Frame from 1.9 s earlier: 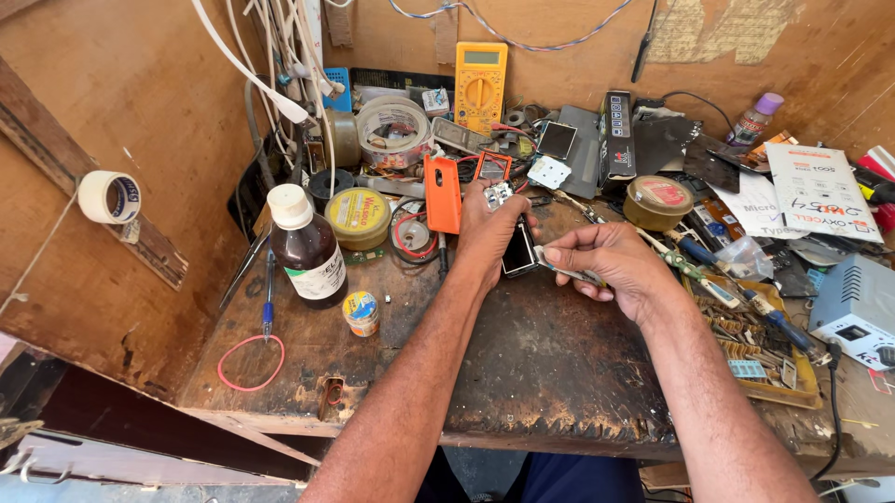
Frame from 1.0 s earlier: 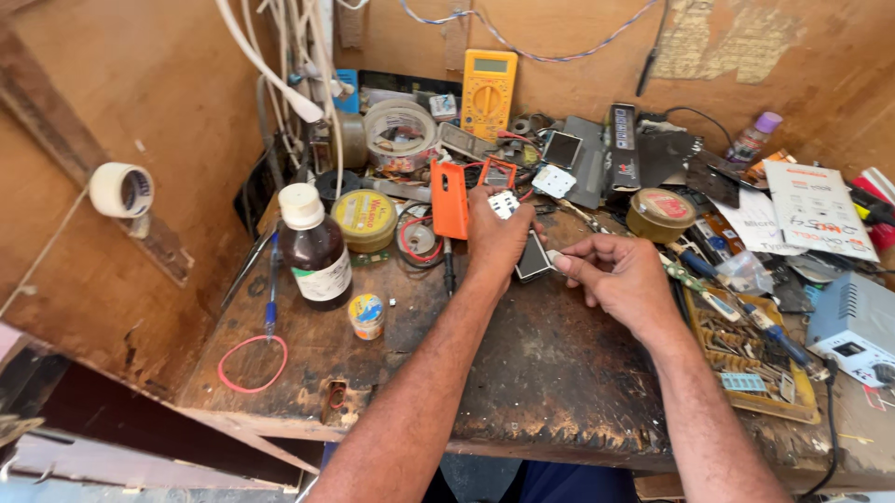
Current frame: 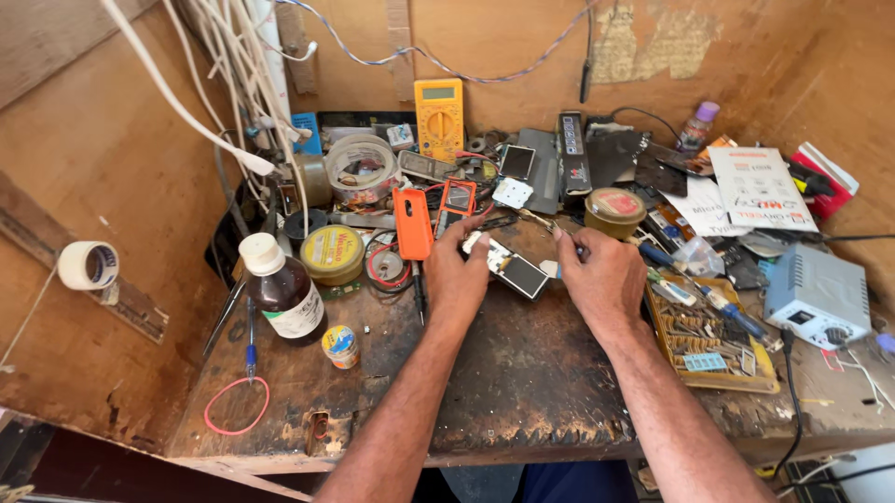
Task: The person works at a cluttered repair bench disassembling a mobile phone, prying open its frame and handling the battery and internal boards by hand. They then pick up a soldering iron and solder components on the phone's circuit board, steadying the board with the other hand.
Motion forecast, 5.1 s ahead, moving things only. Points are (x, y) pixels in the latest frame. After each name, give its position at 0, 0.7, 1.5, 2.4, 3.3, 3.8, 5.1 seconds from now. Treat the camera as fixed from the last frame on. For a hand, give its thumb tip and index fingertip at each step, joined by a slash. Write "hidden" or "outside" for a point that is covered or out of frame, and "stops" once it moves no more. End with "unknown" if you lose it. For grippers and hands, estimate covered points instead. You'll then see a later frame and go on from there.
phone circuit board with screen and white keypad: (501, 261) (486, 271) (503, 270) (497, 257) (488, 276) (494, 245) (503, 264)
black phone frame with round speaker: hidden hidden hidden hidden (506, 276) (512, 239) hidden
metal tweezers with blue and white band: (554, 270) (565, 249) (554, 253) (551, 255) (552, 255) (586, 210) (549, 219)
left hand: (484, 237)/(476, 219) (470, 264)/(458, 250) (526, 292)/(512, 247) (521, 278)/(505, 241) (490, 305)/(475, 254) (499, 264)/(481, 206) (481, 231)/(513, 224)
right hand: (556, 233)/(572, 246) (582, 209)/(580, 242) (564, 213)/(571, 250) (556, 220)/(570, 260) (558, 220)/(574, 264) (587, 215)/(580, 203) (531, 210)/(525, 220)

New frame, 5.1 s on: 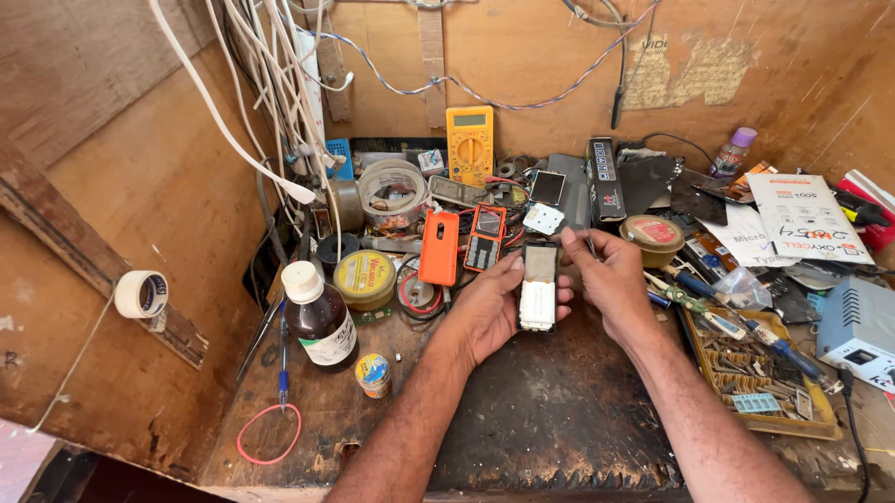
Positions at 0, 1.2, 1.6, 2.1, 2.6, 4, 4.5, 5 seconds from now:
metal tweezers with blue and white band: (585, 243) (567, 250) (563, 253) (564, 254) (568, 252) (584, 249) (570, 265) (557, 243)
left hand: (516, 254)/(548, 247) (520, 253)/(542, 236) (518, 254)/(539, 235) (519, 254)/(538, 236) (521, 255)/(542, 240) (514, 251)/(538, 238) (500, 245)/(518, 229) (504, 249)/(523, 230)
right hand: (566, 234)/(559, 244) (545, 253)/(553, 247) (548, 256)/(555, 246) (530, 257)/(544, 241) (543, 250)/(549, 245) (550, 247)/(550, 249) (538, 262)/(539, 257) (561, 244)/(562, 240)

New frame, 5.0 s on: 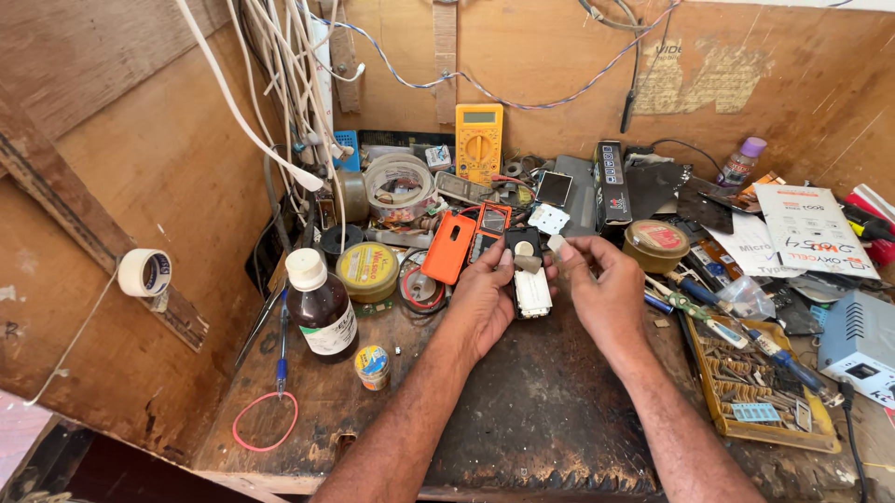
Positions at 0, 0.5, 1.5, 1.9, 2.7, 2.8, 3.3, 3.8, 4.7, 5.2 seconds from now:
phone circuit board with screen and white keypad: (530, 285) (530, 286) (534, 285) (538, 285) (544, 287) (544, 289) (542, 284) (543, 287) (546, 292) (549, 292)
metal tweezers with blue and white band: (561, 247) (561, 257) (568, 270) (566, 272) (557, 253) (558, 253) (564, 251) (571, 263) (571, 270) (575, 258)
left hand: (507, 252)/(526, 233) (508, 255)/(518, 231) (515, 260)/(512, 224) (527, 265)/(515, 222) (526, 270)/(517, 225) (527, 271)/(519, 226) (521, 268)/(510, 224) (522, 269)/(516, 231) (529, 272)/(525, 233) (530, 274)/(527, 230)
right hand: (565, 248)/(565, 245) (557, 258)/(560, 240) (551, 261)/(558, 246) (553, 261)/(556, 252) (556, 251)/(556, 245) (559, 254)/(560, 250) (562, 254)/(566, 240) (558, 260)/(563, 244) (558, 262)/(560, 248) (562, 252)/(568, 238)

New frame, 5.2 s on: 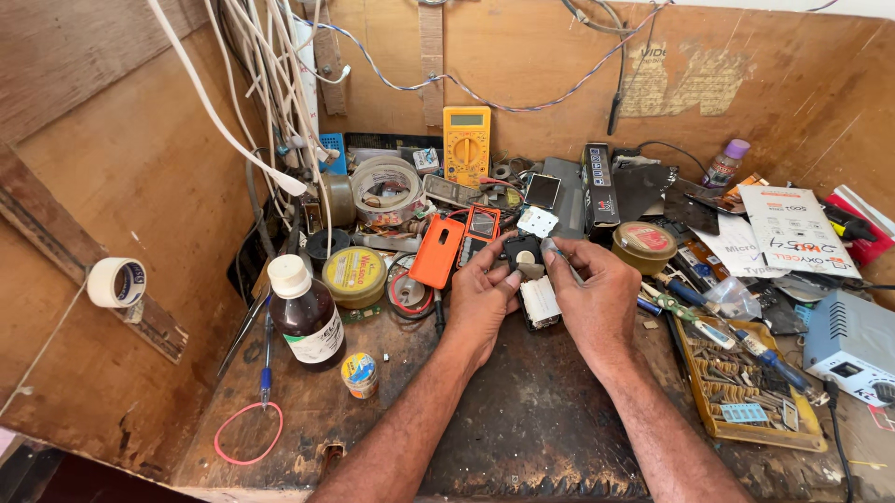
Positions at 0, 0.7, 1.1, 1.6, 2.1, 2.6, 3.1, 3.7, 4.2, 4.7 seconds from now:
metal tweezers with blue and white band: (564, 261) (563, 265) (567, 270) (572, 275) (575, 274) (576, 274) (582, 274) (581, 253) stops
left hand: (520, 277)/(516, 233) (523, 277)/(521, 233) (523, 281)/(521, 236) (523, 282)/(521, 237) (523, 280)/(527, 238) (523, 280)/(520, 234) (528, 279)/(530, 237) (524, 279)/(535, 243) (522, 266)/(537, 242) (524, 278)/(509, 227)
right hand: (551, 255)/(557, 241) (553, 255)/(555, 241) (542, 262)/(542, 248) (558, 255)/(557, 249) (567, 252)/(561, 245) (564, 250)/(559, 239) (564, 249)/(558, 242) (556, 262)/(560, 257) stops

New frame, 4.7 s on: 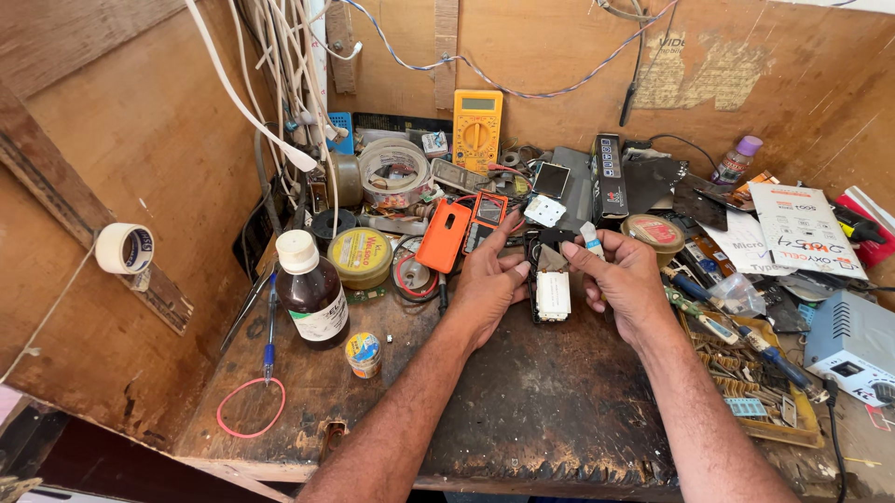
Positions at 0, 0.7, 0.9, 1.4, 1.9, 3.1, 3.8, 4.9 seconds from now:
phone circuit board with screen and white keypad: (552, 289) (544, 277) (538, 273) (542, 263) (542, 268) (519, 279) (531, 288) (516, 273)
black phone frame with round speaker: (544, 257) (530, 261) (519, 262) (519, 264) (518, 265) (525, 253) (546, 253) (557, 254)
metal tweezers with blue and white band: (593, 243) (590, 244) (575, 259) (571, 272) (566, 262) (579, 255) (588, 260) (599, 255)
left hand: (528, 267)/(515, 215) (517, 258)/(505, 218) (512, 252)/(500, 213) (511, 254)/(502, 215) (507, 255)/(502, 216) (502, 246)/(509, 232) (521, 255)/(526, 238) (517, 264)/(470, 216)
right hand: (569, 248)/(573, 249) (567, 247)/(574, 254) (540, 263)/(553, 257) (532, 279)/(552, 264) (533, 273)/(555, 264) (540, 253)/(552, 253) (554, 255)/(559, 262) (568, 253)/(577, 257)

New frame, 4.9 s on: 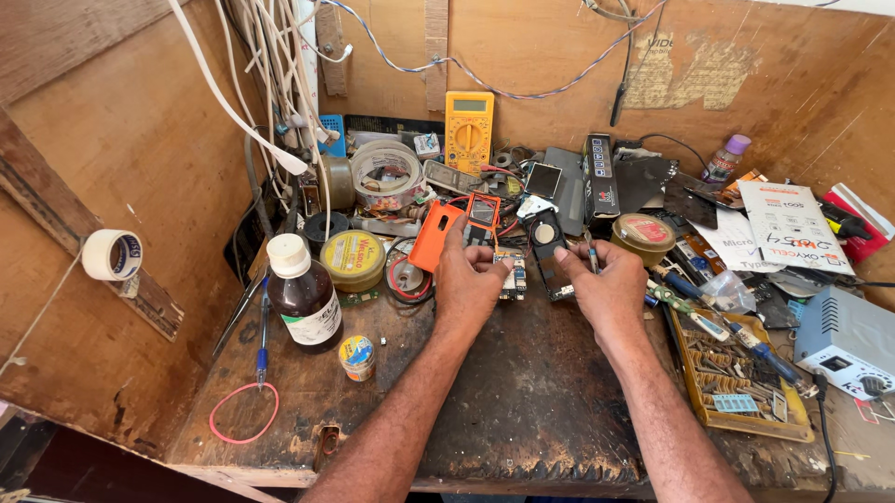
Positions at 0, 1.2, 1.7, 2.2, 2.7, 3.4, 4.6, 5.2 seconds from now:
black phone frame with round speaker: (550, 254) (554, 274) (550, 273) (551, 275) (551, 274) (552, 273) (552, 273) (541, 266)
metal tweezers with blue and white band: (592, 254) (590, 264) (587, 264) (588, 264) (586, 265) (586, 264) (590, 259) (566, 266)
left hand: (510, 265)/(463, 217) (507, 270)/(475, 220) (506, 270)/(476, 220) (504, 271)/(483, 226) stops
right hand: (561, 253)/(569, 257) (565, 269)/(580, 275) (563, 270)/(578, 272) (567, 272)/(581, 267) (568, 270)/(580, 263) (570, 268)/(584, 260) (572, 257)/(583, 259) (545, 265)/(556, 249)

